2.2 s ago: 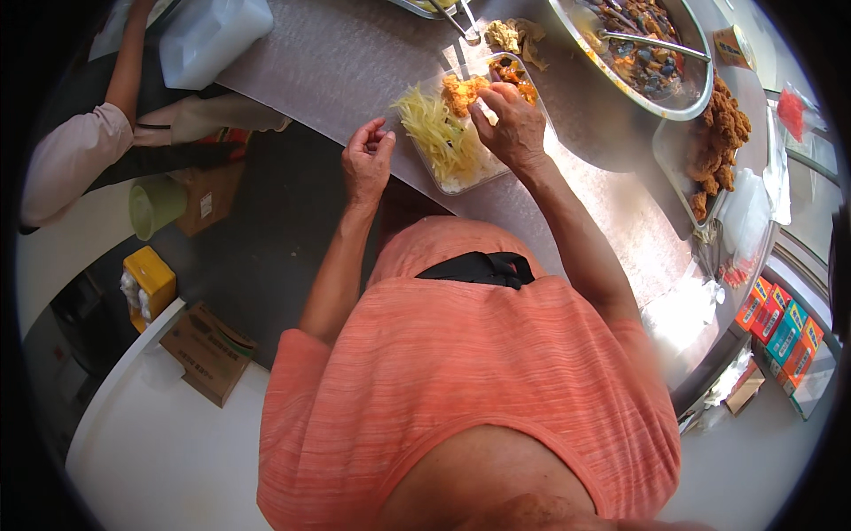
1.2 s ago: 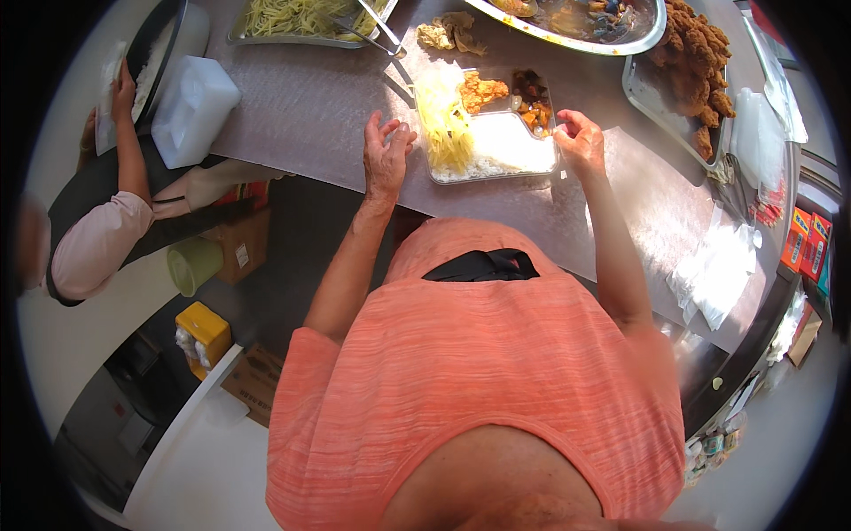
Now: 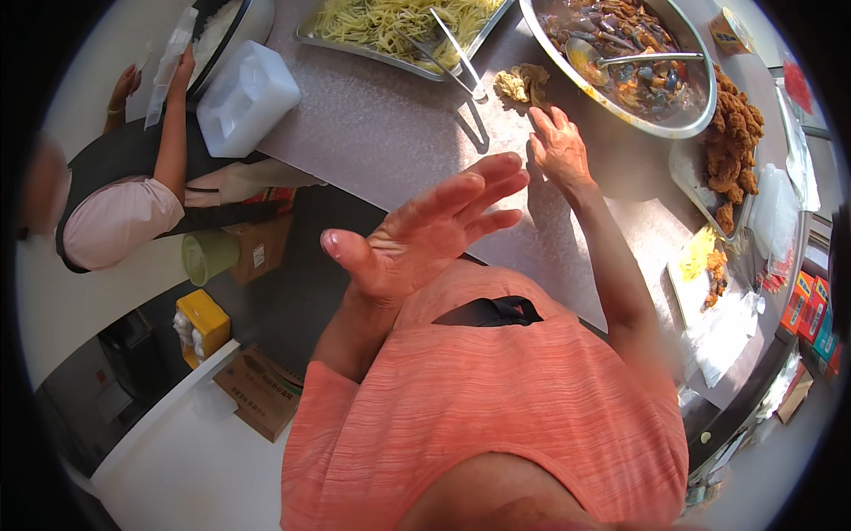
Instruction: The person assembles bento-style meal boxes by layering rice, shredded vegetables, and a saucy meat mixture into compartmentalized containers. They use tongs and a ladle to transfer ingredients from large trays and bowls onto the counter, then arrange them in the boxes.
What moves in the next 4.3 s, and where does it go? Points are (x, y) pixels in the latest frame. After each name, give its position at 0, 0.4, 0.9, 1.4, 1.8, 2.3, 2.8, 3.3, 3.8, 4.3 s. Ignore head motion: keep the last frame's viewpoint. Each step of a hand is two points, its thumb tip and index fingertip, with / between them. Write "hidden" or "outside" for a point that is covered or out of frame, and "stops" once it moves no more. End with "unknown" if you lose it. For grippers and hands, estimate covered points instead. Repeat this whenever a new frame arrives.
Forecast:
crumpled stained rag: (521, 85) (486, 125) (377, 158) (320, 90) (388, 133) (355, 153) (430, 187) (443, 155) (531, 97) (531, 97)
left hand: (317, 252)/(479, 183) (330, 161)/(392, 135) (378, 160)/(388, 160) (332, 102)/(332, 94) (402, 160)/(400, 151) (364, 174)/(362, 166) (429, 211)/(430, 205) (450, 177)/(442, 167) (509, 153)/(515, 117) (348, 141)/(337, 125)
right hand: (534, 135)/(535, 109) (497, 127)/(490, 122) (388, 173)/(375, 154) (400, 176)/(395, 162) (437, 183)/(433, 171) (410, 180)/(413, 178) (470, 213)/(474, 213) (523, 209)/(526, 200) (518, 196)/(526, 190) (469, 84)/(486, 67)

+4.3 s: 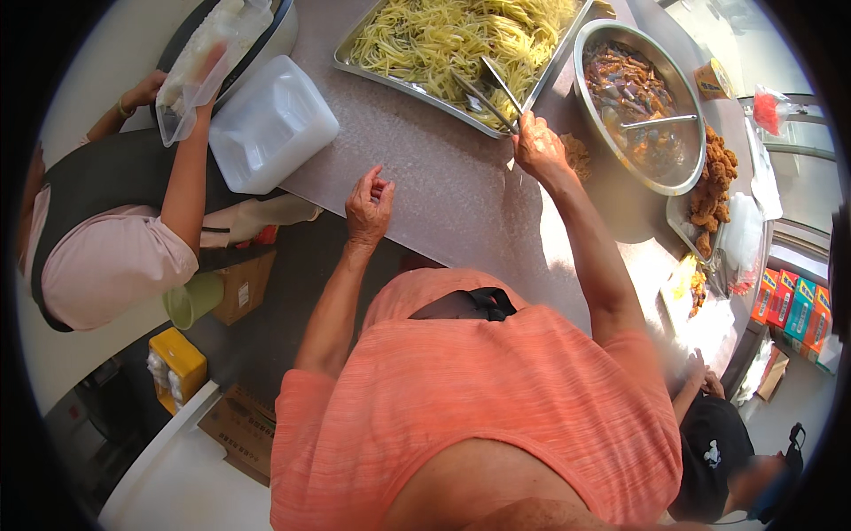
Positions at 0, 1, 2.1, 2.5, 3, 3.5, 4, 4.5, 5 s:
metal tongs: (496, 96) (508, 93) (537, 12) (497, 55) (472, 26) (467, 64) (482, 43) (478, 47) (500, 60)
left hand: (392, 185)/(380, 167) (416, 167)/(412, 173) (313, 277)/(312, 279) (325, 259)/(323, 260) (332, 281)/(331, 283) (310, 256)/(310, 257) (304, 271)/(304, 272) (305, 265)/(305, 265) (308, 264)/(309, 265)
right hand: (512, 139)/(528, 123) (528, 138)/(528, 153) (555, 33)/(557, 36) (529, 81)/(536, 77) (496, 50)/(507, 51) (514, 94)/(514, 87) (515, 66)/(518, 66) (513, 74)/(516, 72) (529, 90)/(538, 86)

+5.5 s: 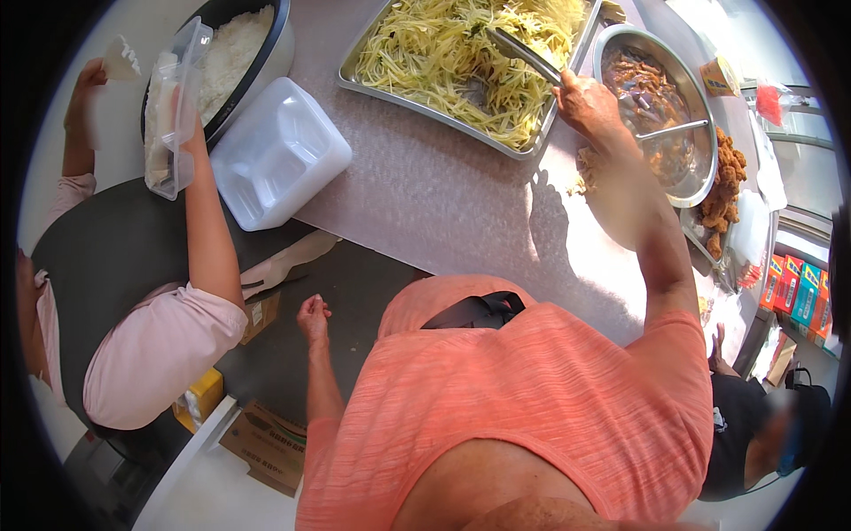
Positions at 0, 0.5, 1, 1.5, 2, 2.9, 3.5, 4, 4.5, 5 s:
metal tongs: (525, 56) (521, 83) (515, 31) (516, 92) (550, 78) (526, 83) (529, 80) (528, 84) (524, 120) (497, 184)
clear meal box with rice and shredded potato: (175, 109) (175, 109) (175, 109) (175, 109) (175, 109) (175, 109) (437, 228) (440, 222) (427, 206) (421, 216)
left hand: (318, 294)/(321, 296) (329, 286)/(331, 288) (327, 292)/(329, 293) (333, 289)/(337, 291) (334, 264)/(342, 267) (342, 234)/(347, 230) (369, 219)/(372, 209) (381, 222)/(380, 217) (376, 213)/(374, 209) (375, 219)/(372, 215)
right hand: (558, 87)/(568, 85) (546, 111)/(561, 112) (552, 62)/(553, 57) (562, 115)/(565, 106) (564, 114)/(577, 115) (562, 114)/(565, 103) (549, 116)/(547, 119) (550, 122)/(552, 135) (557, 173)/(548, 165) (523, 224)/(534, 210)

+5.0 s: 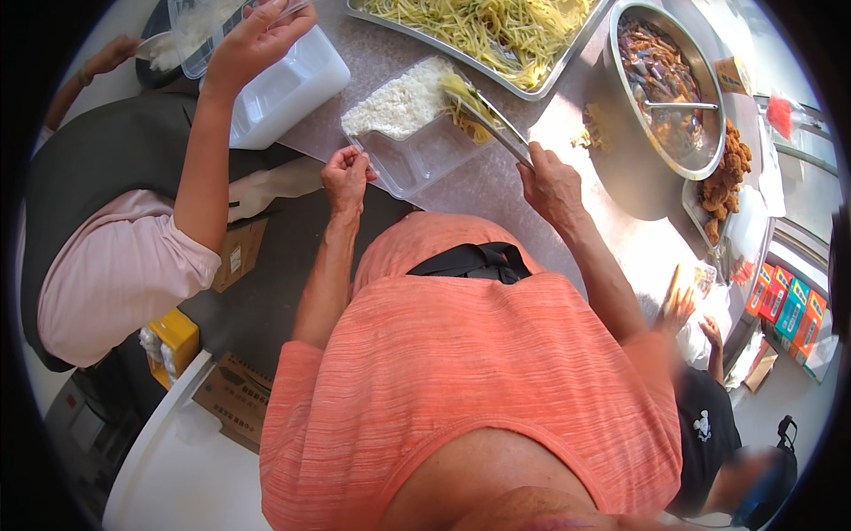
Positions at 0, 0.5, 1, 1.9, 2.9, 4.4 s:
metal tongs: (497, 123) (496, 120) (514, 88) (523, 82) (487, 105) (536, 73)
left hand: (365, 152)/(362, 148) (364, 152)/(362, 148) (362, 153)/(360, 150) (362, 153)/(360, 150) (363, 153)/(360, 148) (427, 152)/(423, 151)
right hand: (521, 168)/(534, 154) (526, 170)/(536, 156) (535, 137)/(551, 122) (547, 130)/(549, 122) (515, 148)/(526, 136) (512, 127)/(510, 128)

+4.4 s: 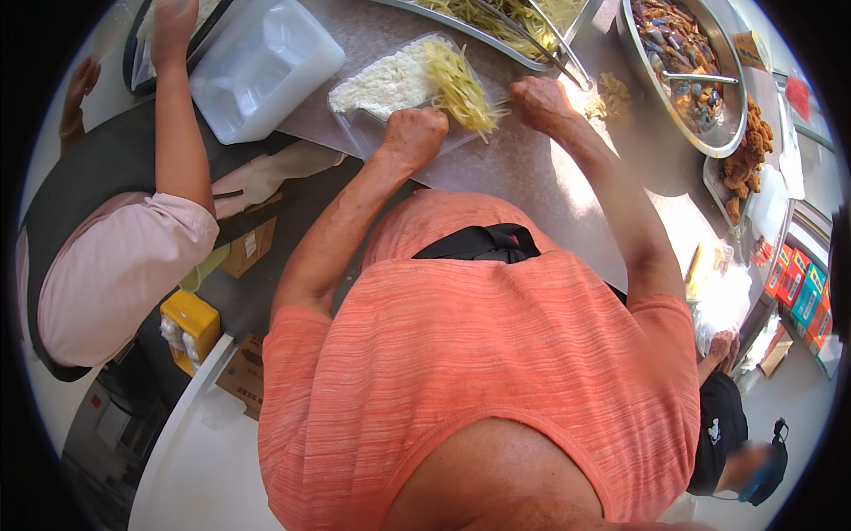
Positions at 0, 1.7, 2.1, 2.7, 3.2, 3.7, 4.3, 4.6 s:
left hand: (434, 126)/(430, 126) (411, 66)/(418, 53) (405, 79)/(407, 66) (395, 110)/(393, 95) (373, 121)/(369, 109) (358, 130)/(352, 118) (340, 113)/(328, 101) (340, 97)/(330, 84)
right hand: (523, 97)/(521, 98) (506, 114)/(502, 105) (510, 115)/(511, 112) (478, 80)/(477, 73) (483, 70)/(482, 62) (503, 83)/(490, 72) (537, 108)/(531, 106) (473, 61)/(481, 55)

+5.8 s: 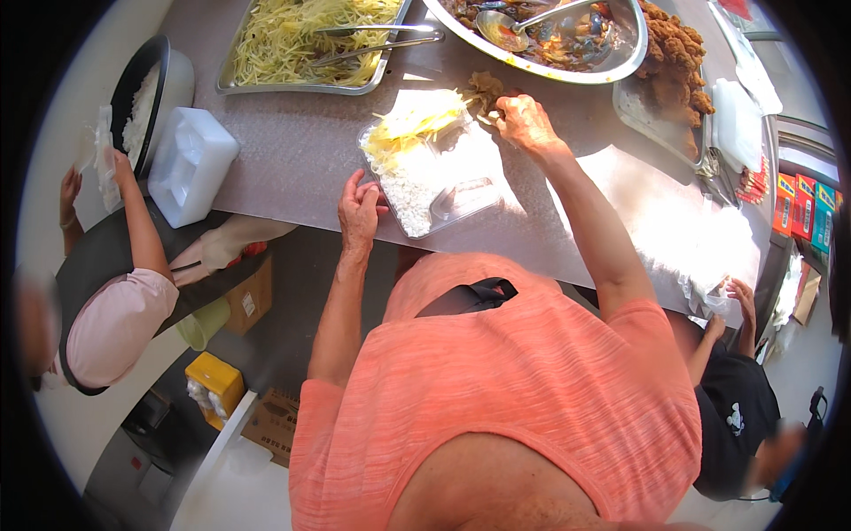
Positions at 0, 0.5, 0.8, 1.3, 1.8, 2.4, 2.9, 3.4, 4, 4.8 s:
clear meal box with rice and shredded potato: (429, 170) (461, 163) (458, 167) (460, 162) (458, 162) (457, 162) (459, 164) (457, 166) (462, 162) (479, 161)
metal ladle: (539, 19) (538, 20) (534, 27) (560, 27) (519, 16) (515, 21) (589, 46) (572, 51) (589, 48) (613, 77)
left hand: (371, 187)/(360, 170) (417, 208)/(396, 195) (395, 200)/(378, 187) (377, 176)/(366, 165) (377, 173)/(367, 163) (376, 167)/(368, 155) (380, 182)/(371, 168) (389, 204)/(378, 190) (409, 213)/(400, 200) (373, 157)/(363, 145)
right hand: (500, 119)/(504, 111) (602, 6)/outside (613, 12)/(613, 10) (605, 15)/(592, 13) (536, 40)/(529, 24) (538, 46)/(531, 32) (611, 69)/(608, 58) (607, 53)/(593, 50) (627, 52)/(611, 47) (664, 104)/(650, 93)

